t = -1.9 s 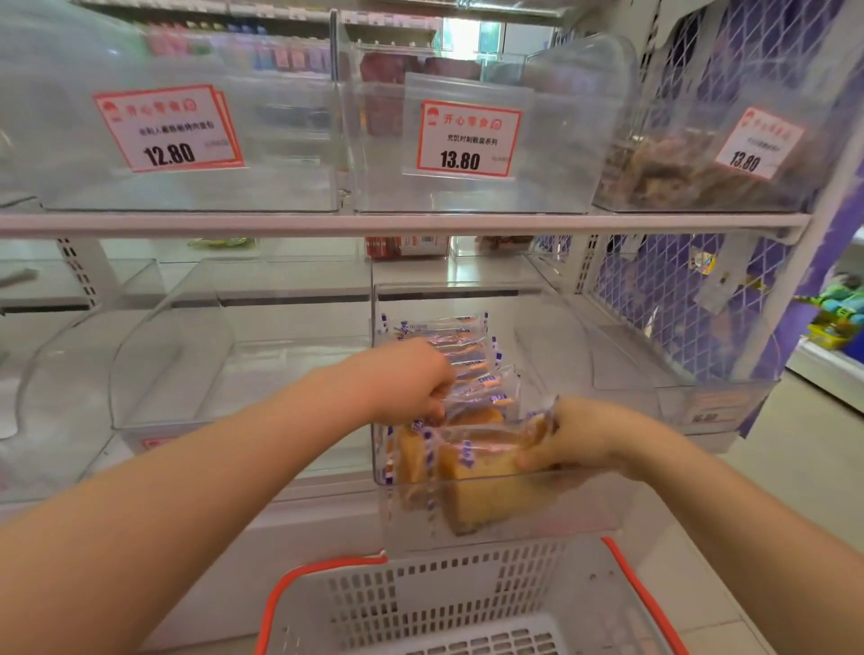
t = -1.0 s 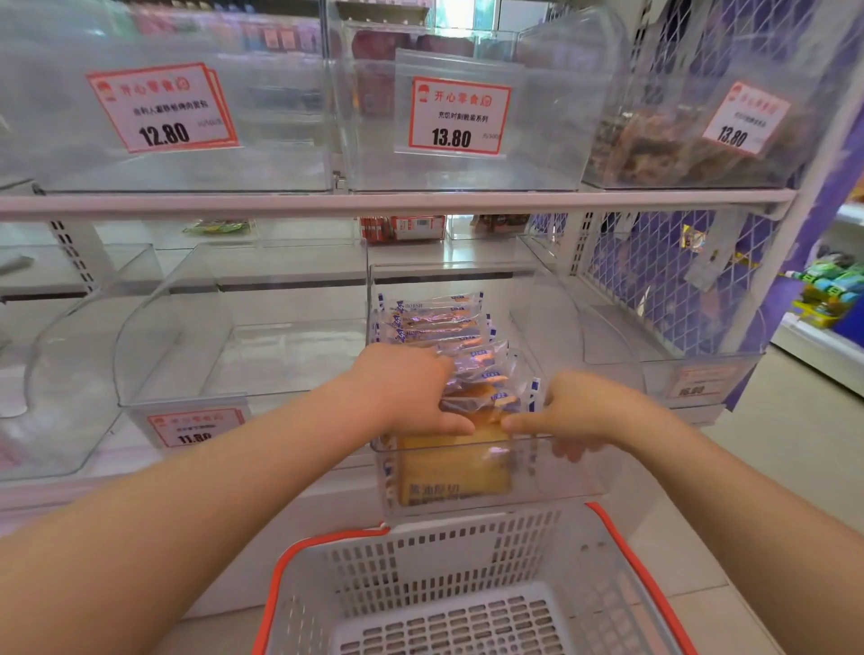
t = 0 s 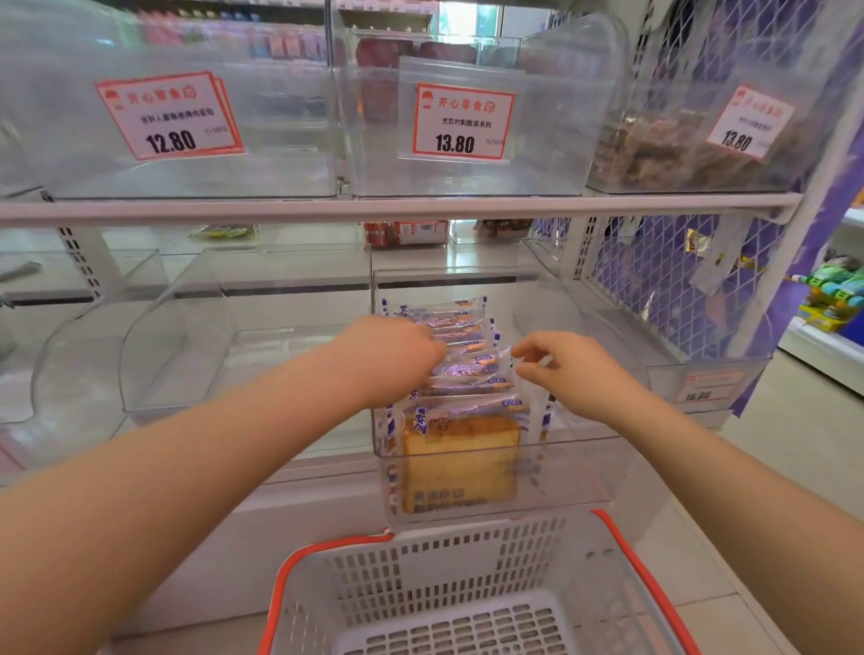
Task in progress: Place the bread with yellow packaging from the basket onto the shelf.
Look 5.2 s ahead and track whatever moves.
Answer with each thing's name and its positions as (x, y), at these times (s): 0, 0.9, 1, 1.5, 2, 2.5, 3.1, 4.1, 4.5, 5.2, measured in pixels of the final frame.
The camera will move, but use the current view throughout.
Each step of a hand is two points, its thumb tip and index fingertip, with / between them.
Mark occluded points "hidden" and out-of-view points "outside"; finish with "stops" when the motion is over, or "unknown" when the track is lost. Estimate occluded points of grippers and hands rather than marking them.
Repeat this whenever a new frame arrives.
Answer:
row of wrapped bread packets: (459, 362) (452, 360) (453, 361) (449, 360) (456, 357) (440, 315) stops
clear plastic bin: (490, 409) (490, 409) (490, 409) (490, 409) (490, 409) (490, 398) (478, 336) stops
white basket with orange handles: (466, 608) (466, 608) (466, 608) (466, 608) (466, 608) (466, 608) (466, 608) (466, 608) outside outside
left hand: (429, 364)/(425, 359) (401, 344)/(403, 347) (400, 347)/(400, 346) (414, 363)/(398, 345) (440, 338)/(437, 330) (449, 442)/(445, 427) (422, 356)/(426, 355) (363, 519)/(378, 482) outside outside/(498, 652)
right hand: (510, 360)/(506, 355) (511, 347)/(509, 356) (510, 353)/(512, 362) (494, 337)/(497, 342) (527, 324)/(523, 321) (536, 434)/(544, 436) (502, 356)/(510, 360) (473, 476)/(463, 459) outside outside

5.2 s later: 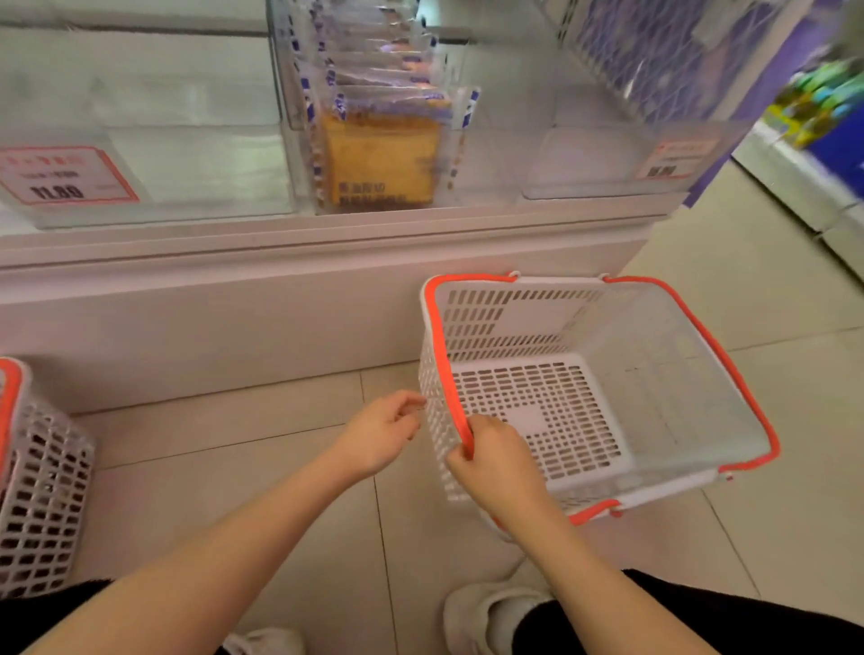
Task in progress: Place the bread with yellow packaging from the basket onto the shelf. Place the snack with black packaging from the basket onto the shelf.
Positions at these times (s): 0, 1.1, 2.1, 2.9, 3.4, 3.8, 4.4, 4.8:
white basket with orange handles: (567, 405) (620, 381) stops
white basket with orange handles: (34, 486) outside outside (301, 496) (316, 481) (351, 451) (343, 445) (343, 445)
clear plastic bin with 11.80 price tag: (142, 115) (142, 115) (142, 115) (142, 115) (142, 115) (142, 115) (142, 115) (174, 104)
left hand: (414, 412)/(429, 399) (26, 555)/(15, 522) (264, 505)/(255, 509) outside/(229, 614) (214, 637)/(213, 607) (278, 598)/(270, 573) (68, 171)/(90, 149) (93, 190)/(71, 154)
right hand: (457, 444)/(462, 444) (114, 479)/(105, 476) (228, 456)/(236, 456) (386, 491)/(396, 428) (348, 604)/(322, 593) (380, 559)/(372, 555) (183, 147)/(153, 122) (207, 140)/(221, 136)

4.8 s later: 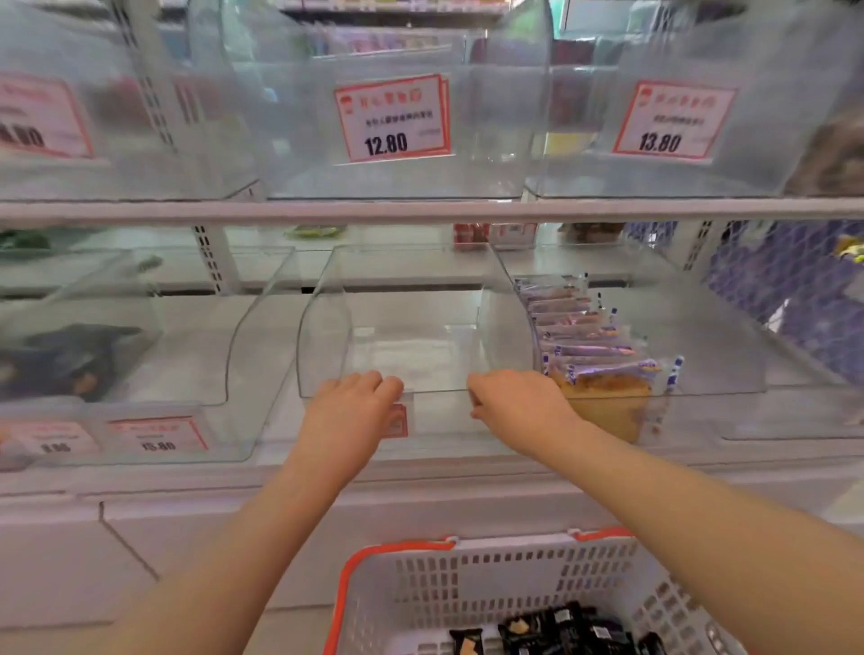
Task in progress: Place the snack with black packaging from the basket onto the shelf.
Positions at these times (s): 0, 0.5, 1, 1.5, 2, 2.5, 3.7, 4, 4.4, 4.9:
clear plastic bin with 11.80 price tag: (416, 354) (421, 402) (361, 448) stops
left hand: (382, 433)/(380, 409) (407, 488)/(391, 462) (501, 652)/(508, 625) outside outside outside outside outside outside outside
right hand: (470, 398)/(477, 393) (504, 471)/(501, 460) (568, 598)/(540, 564) outside outside outside outside outside outside outside

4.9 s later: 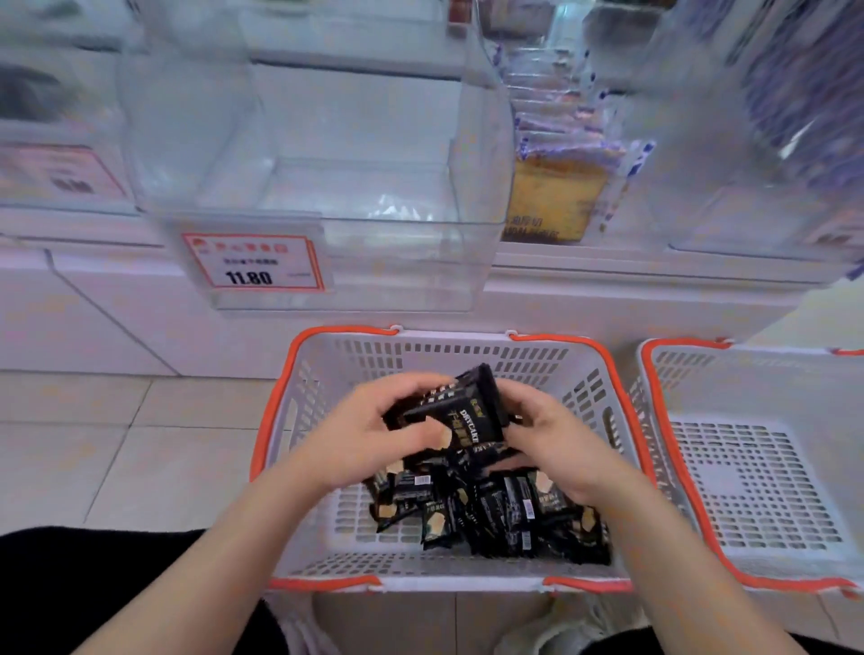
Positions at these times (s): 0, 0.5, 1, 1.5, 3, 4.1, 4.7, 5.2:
bunch of black snack packets: (459, 416) (393, 415) (368, 330) (208, 2) (283, 152) stops
bunch of black snack packets: hidden hidden hidden hidden hidden (538, 491) (520, 484) (509, 493)
left hand: (449, 431)/(467, 386) (377, 412)/(397, 370) (324, 325)/(375, 313) outside (150, 119)/(137, 70) (438, 513)/(434, 507) (435, 510)/(419, 521) (452, 512)/(435, 475)
right hand: (471, 420)/(455, 388) (425, 393)/(395, 406) (457, 251)/(379, 293) outside (265, 159)/(292, 111) (554, 483)/(551, 478) (531, 489)/(533, 487) (520, 484)/(523, 482)

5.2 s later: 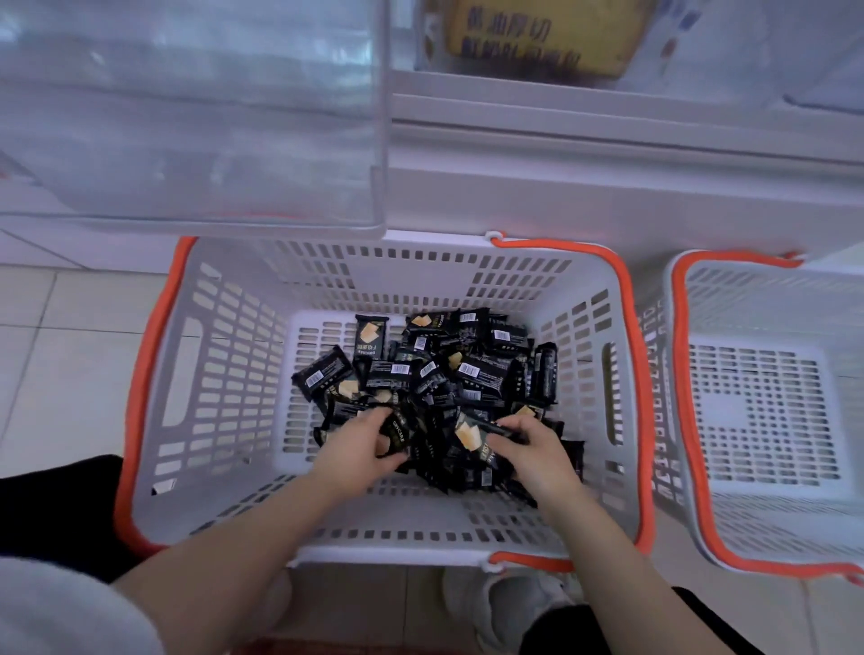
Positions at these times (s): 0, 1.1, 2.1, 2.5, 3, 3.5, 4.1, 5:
bunch of black snack packets: (473, 435) (406, 432) (244, 308) hidden outside outside outside outside
left hand: (405, 450)/(390, 405) (358, 417)/(356, 417) (231, 382)/(221, 236) unknown
right hand: (484, 430)/(489, 427) (452, 422)/(452, 403) (207, 402)/(206, 274) unknown

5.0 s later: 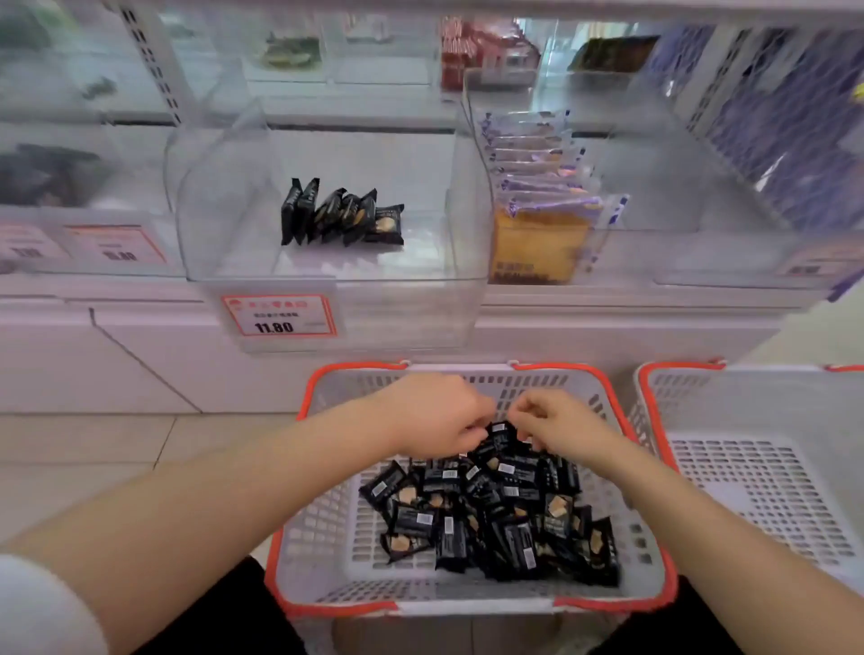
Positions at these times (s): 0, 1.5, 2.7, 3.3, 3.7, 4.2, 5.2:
bunch of black snack packets: (506, 506) (513, 498) (478, 505) (480, 495) (458, 493) (428, 532) (444, 522)
left hand: (487, 421)/(481, 417) (489, 493)/(488, 486) (455, 500)/(467, 502) (460, 513)/(464, 488) (464, 492)/(453, 485) (438, 525)/(420, 504) (446, 519)/(429, 492)
right hand: (507, 413)/(510, 427) (540, 479)/(547, 481) (487, 502)/(483, 497) (480, 497)/(469, 494) (492, 475)/(490, 474) (527, 493)/(515, 463) (462, 518)/(458, 521)

